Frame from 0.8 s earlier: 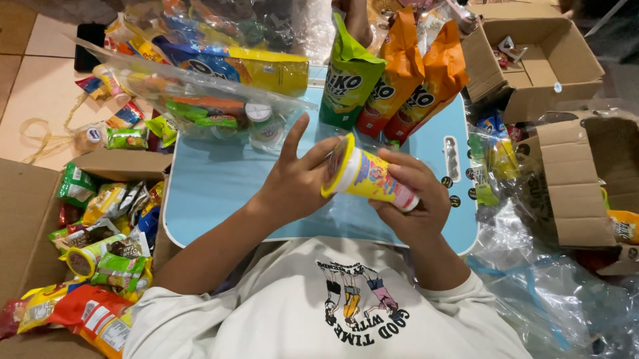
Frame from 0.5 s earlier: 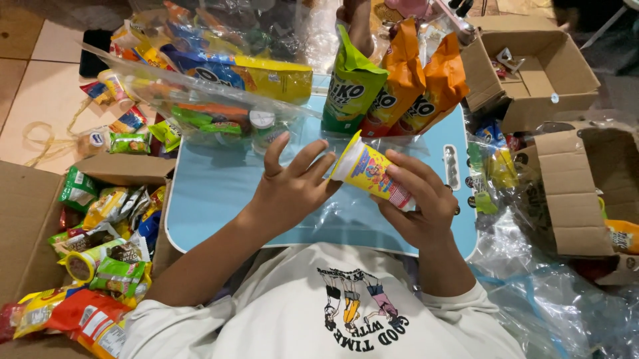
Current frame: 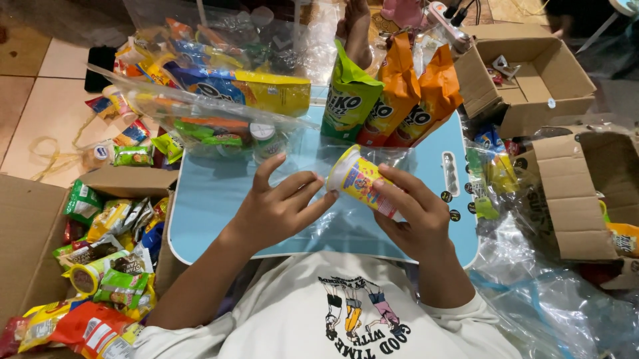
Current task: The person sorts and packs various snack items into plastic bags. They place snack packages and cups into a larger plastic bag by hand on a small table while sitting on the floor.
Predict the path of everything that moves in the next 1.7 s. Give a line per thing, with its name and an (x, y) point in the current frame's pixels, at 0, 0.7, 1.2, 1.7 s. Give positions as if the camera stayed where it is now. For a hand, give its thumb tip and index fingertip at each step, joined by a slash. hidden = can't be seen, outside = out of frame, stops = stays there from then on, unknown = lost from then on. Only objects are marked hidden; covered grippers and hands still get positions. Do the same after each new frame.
yellow snack cup: (366, 183) (368, 181) (352, 181) (324, 186)
empty clear plastic bag: (342, 207) (325, 199) (341, 210) (307, 192)
left hand: (319, 182)/(329, 196) (284, 158)/(288, 170) (313, 203)/(313, 207) (353, 252)/(348, 258)
right hand: (374, 199)/(374, 184) (380, 196)/(374, 184) (370, 199)/(359, 188) (342, 210)/(327, 194)

